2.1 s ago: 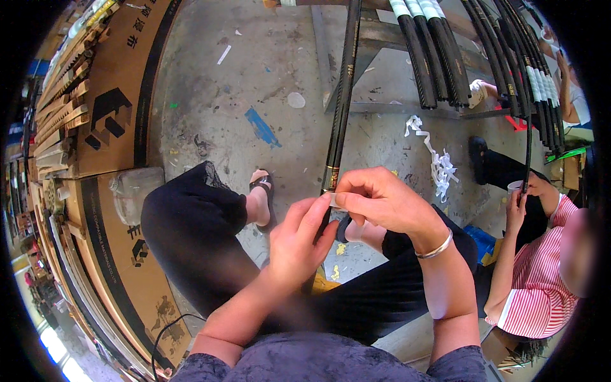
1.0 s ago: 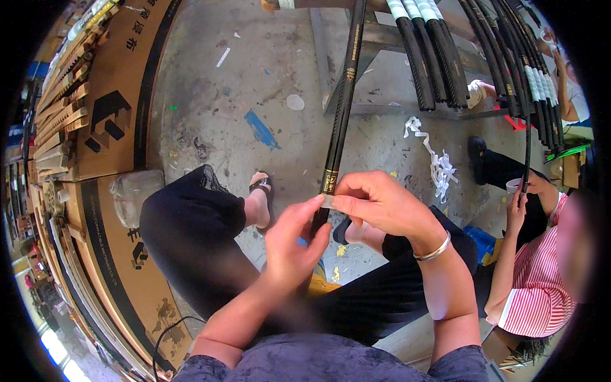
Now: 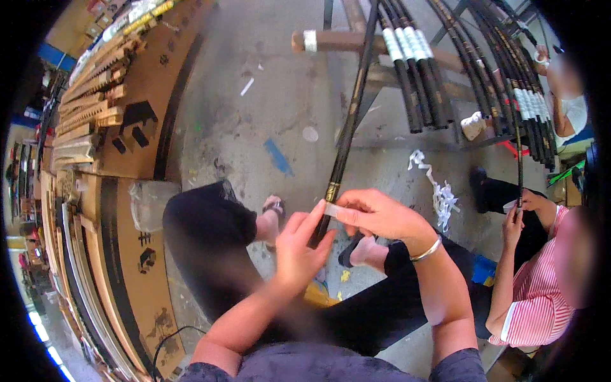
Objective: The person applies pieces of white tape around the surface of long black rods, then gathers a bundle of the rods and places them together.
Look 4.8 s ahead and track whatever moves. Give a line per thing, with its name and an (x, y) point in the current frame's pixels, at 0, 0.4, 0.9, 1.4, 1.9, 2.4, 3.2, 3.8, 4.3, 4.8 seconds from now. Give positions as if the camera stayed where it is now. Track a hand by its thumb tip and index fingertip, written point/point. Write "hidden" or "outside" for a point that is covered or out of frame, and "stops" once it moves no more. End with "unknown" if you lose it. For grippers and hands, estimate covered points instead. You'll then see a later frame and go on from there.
long black rod with gold lettering: (348, 134) (340, 121) (338, 137) (338, 138) (340, 139) (340, 142) stops
left hand: (331, 230)/(323, 198) (321, 225)/(314, 194) (317, 229)/(310, 198) (316, 231)/(311, 199) (315, 232)/(311, 201) (320, 235)/(311, 207) (321, 234)/(317, 206) (321, 237)/(303, 218) stops
right hand: (337, 212)/(340, 219) (354, 218)/(348, 210) (350, 220)/(352, 223) stops

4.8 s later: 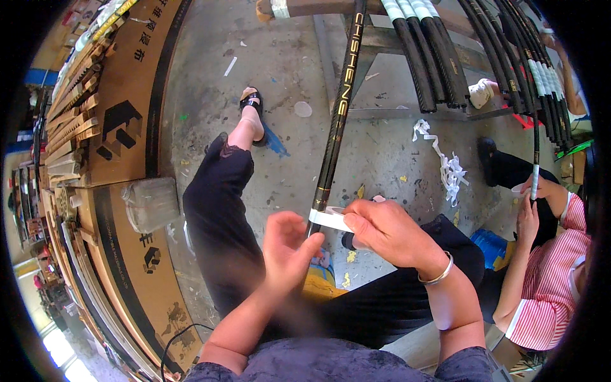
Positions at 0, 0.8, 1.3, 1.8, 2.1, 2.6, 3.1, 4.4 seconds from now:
left hand: (318, 234)/(298, 218) (313, 234)/(298, 219) (310, 233)/(299, 222) (313, 233)/(304, 221) (331, 240)/(314, 221) (327, 237)/(318, 226) (325, 238)/(321, 226) (319, 235)/(305, 224)
right hand: (348, 218)/(353, 224) (343, 222)/(349, 225) (343, 223)/(347, 225) (343, 222)/(346, 226) (344, 223)/(348, 226) (343, 223)/(347, 226) (344, 223)/(347, 224) (331, 222)/(344, 220)

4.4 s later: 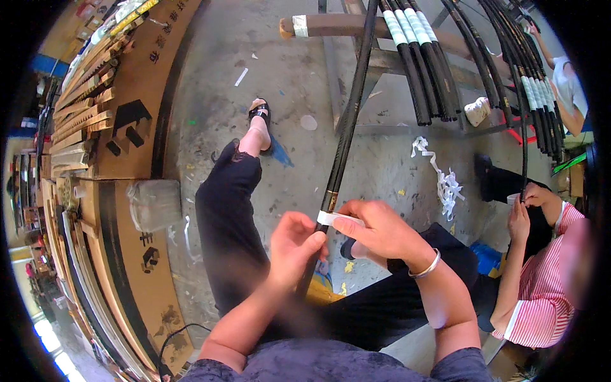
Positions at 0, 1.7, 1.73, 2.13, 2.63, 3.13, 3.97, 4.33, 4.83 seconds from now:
long black rod with gold lettering: (347, 132) (335, 114) (337, 112) (336, 140) (333, 146) (331, 148) (334, 142) (337, 135) (341, 141)
roll of white tape: (347, 221) (318, 218) (318, 217) (317, 213) (315, 220) (314, 217) (315, 219) stops
left hand: (323, 234)/(310, 225) (328, 248)/(326, 239) (328, 248)/(327, 238) (332, 249)/(332, 238) (323, 246)/(320, 236) (325, 251)/(324, 237) (327, 248)/(329, 237) (331, 252)/(326, 241) (333, 251)/(329, 237)
right hand: (336, 221)/(346, 222) (323, 219)/(321, 218) (323, 219)/(321, 218) (325, 216)/(323, 218) (325, 217)/(329, 225) (321, 220)/(324, 223) (321, 219)/(321, 222) (322, 222)/(323, 224) (325, 223)/(326, 223)

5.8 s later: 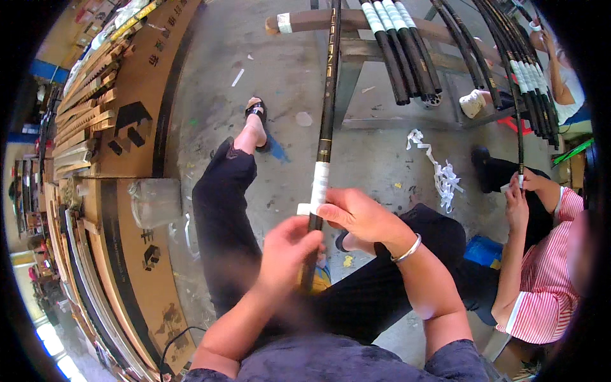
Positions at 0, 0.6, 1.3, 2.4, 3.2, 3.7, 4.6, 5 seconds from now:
long black rod with gold lettering: (327, 124) (327, 127) (322, 128) (322, 136) (325, 108) (354, 33) outside outside
roll of white tape: (307, 209) (308, 209) (319, 211) (324, 214) (334, 202) stops
long black rod with gold lettering: (461, 41) (461, 41) (461, 41) (461, 41) (461, 41) (461, 41) (461, 41) (439, 1)
left hand: (322, 235)/(318, 223) (321, 236)/(316, 222) (318, 227)/(304, 195) (334, 235)/(318, 210) (321, 230)/(334, 214) (321, 157)/(332, 135) (383, 24)/(359, 6) (462, 50)/(449, 55)
right hand: (315, 210)/(320, 214) (318, 212)/(323, 214) (320, 214)/(331, 215) (310, 219)/(319, 216) (332, 211)/(341, 212) (339, 202)/(346, 204) (337, 205)/(346, 208) (331, 199)/(339, 202)

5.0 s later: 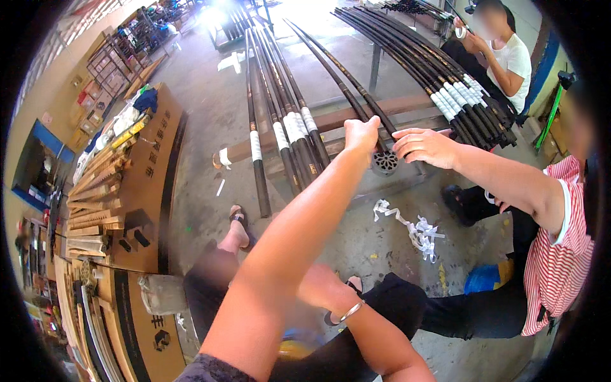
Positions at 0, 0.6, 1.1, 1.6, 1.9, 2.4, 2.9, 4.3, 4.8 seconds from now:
roll of white tape: (293, 282) (293, 283) (297, 278) (304, 276) (303, 264) (290, 258) (287, 257) (275, 282) (276, 282)
long black rod with gold lettering: (342, 84) (239, 116) (235, 155) (247, 184) (245, 197) (234, 202) (232, 205) (270, 225) (270, 223)
left hand: (377, 118)/(369, 128) (266, 175)/(266, 166) (272, 227)/(269, 216) (287, 272)/(282, 260) (273, 273)/(262, 254) (293, 279)/(275, 265) (284, 281)/(270, 278) (279, 304)/(268, 283) (278, 303)/(267, 281)
right hand: (289, 282)/(300, 283) (289, 289)/(304, 289) (295, 286)/(306, 284) (300, 280)/(310, 278) (312, 277)/(301, 260) (299, 288)/(291, 262) (294, 286)/(286, 257) (272, 281)/(278, 286) (272, 281)/(280, 285)

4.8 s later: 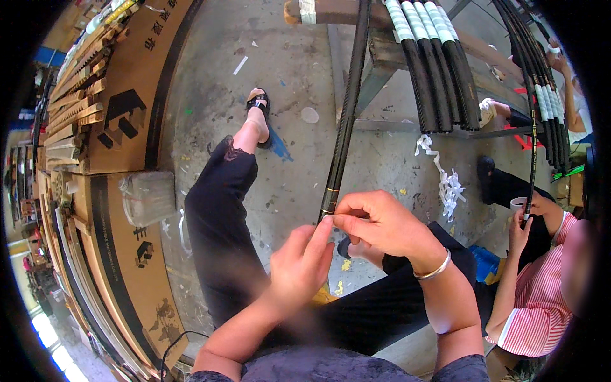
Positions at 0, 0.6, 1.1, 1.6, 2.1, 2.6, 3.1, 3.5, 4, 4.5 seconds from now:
roll of white tape: (338, 221) (336, 221) (335, 221) (336, 220) (336, 220) (332, 222) (348, 224) (349, 227) (350, 230) (350, 232)
left hand: (327, 246)/(328, 218) (326, 246)/(326, 217) (326, 247)/(324, 217) (326, 247)/(323, 217) (324, 245)/(320, 215) (320, 247)/(314, 219) (315, 243)/(308, 213) (316, 241)/(308, 213) (316, 243)/(306, 213) (322, 246)/(309, 215)
right hand: (335, 220)/(340, 224) (335, 221)/(339, 226) (335, 220)/(339, 225) (335, 220)/(338, 225) (334, 221)/(337, 225) (329, 223)/(332, 223) (344, 231)/(341, 223) (356, 238)/(358, 240) stops

